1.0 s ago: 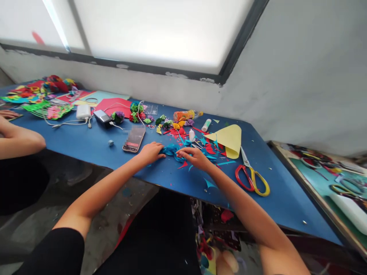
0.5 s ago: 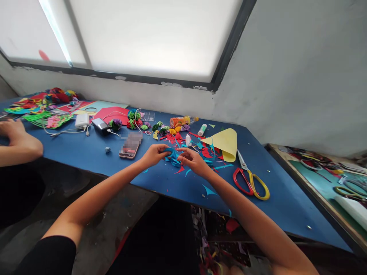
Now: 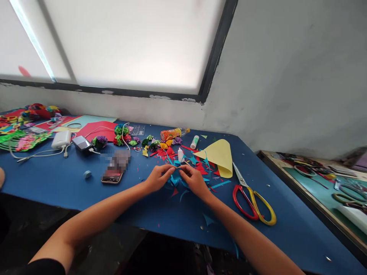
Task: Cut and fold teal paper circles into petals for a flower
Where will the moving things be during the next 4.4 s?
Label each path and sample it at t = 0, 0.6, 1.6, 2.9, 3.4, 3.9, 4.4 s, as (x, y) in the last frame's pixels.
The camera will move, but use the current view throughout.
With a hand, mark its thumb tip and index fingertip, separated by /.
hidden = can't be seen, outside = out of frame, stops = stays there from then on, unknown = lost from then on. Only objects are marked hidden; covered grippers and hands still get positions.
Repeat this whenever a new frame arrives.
teal paper circle: (177, 169) (176, 174) (177, 174) (178, 178) (180, 177) (175, 176) (166, 202)
left hand: (175, 168)/(178, 169) (177, 176)/(176, 172) (176, 175)/(177, 174) (179, 183)/(181, 181) (178, 177)/(181, 176) (176, 179)/(177, 175) (166, 197)/(167, 196)
right hand: (178, 169)/(176, 170) (176, 176)/(175, 173) (177, 176)/(175, 175) (177, 174)/(176, 176) (180, 173)/(179, 173) (177, 176)/(175, 172) (170, 195)/(167, 196)

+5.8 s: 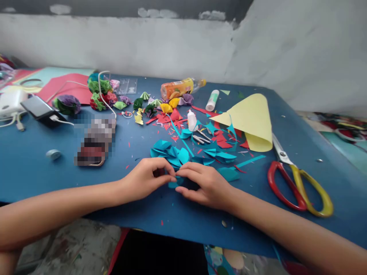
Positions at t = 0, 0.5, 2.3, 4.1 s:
red and yellow scissors: (290, 167) (290, 167) (301, 168) (204, 192)
teal paper circle: (176, 182) (181, 172) (149, 154) (149, 162)
left hand: (176, 177)/(173, 177) (180, 178)/(174, 172) (156, 156)/(150, 146) (149, 156)/(124, 157)
right hand: (177, 187)/(175, 178) (184, 175)/(183, 180) (290, 171)/(310, 196) (177, 257)/(184, 187)

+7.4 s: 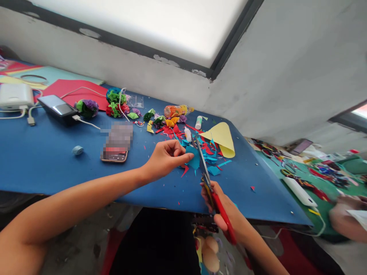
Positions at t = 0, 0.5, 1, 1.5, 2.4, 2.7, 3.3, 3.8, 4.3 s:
red and yellow scissors: hidden (220, 184) (225, 173) (229, 167) stops
teal paper circle: (193, 157) (194, 161) (175, 171) (179, 177) (176, 180) stops
left hand: (194, 155)/(173, 156) (194, 158)/(186, 154) (180, 169)/(180, 168) (176, 174)/(178, 171) (174, 174)/(174, 175) (173, 176)/(173, 177) (173, 176)/(172, 178) (173, 175)/(173, 178) (173, 176)/(170, 179)

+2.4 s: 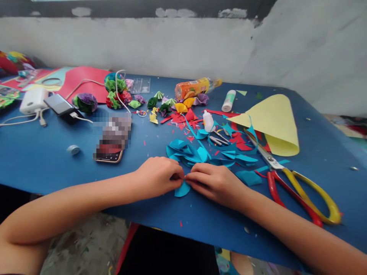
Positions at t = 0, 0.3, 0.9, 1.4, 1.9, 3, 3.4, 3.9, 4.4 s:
teal paper circle: (182, 189) (182, 189) (182, 189) (182, 189) (183, 189) (184, 182) (185, 179) (187, 180) (189, 177)
left hand: (179, 179)/(181, 180) (178, 182)/(179, 183) (178, 182)/(178, 184) (178, 181)/(180, 184) (178, 182)/(175, 185) (185, 176)/(184, 176) (187, 171)/(186, 172) (187, 173)/(188, 173) (187, 173)/(187, 175)
right hand: (190, 180)/(185, 179) (190, 182)/(185, 180) (191, 183)/(186, 181) (191, 182)/(186, 181) (194, 183)/(186, 180) (193, 176)/(192, 176) (194, 173)/(190, 174) stops

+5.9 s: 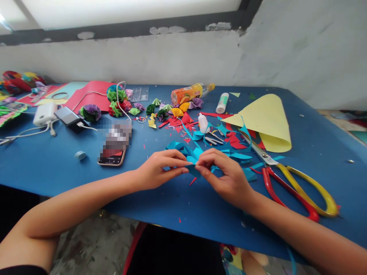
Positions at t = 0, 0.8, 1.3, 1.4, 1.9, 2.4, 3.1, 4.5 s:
teal paper circle: (193, 169) (192, 169) (190, 173) (188, 176) (181, 187) (188, 170) (182, 192) (185, 187)
left hand: (186, 170)/(196, 168) (187, 174)/(191, 171) (188, 176)/(185, 176) (188, 179)/(181, 179) (189, 188)/(176, 188) (189, 169)/(179, 163) (184, 185)/(191, 168) (181, 179)/(182, 181)
right hand: (197, 164)/(199, 169) (194, 168)/(196, 172) (193, 174)/(193, 177) (192, 176)/(191, 180) (187, 185)/(183, 193) (192, 168)/(193, 174) (186, 186)/(185, 181) (194, 179)/(193, 184)

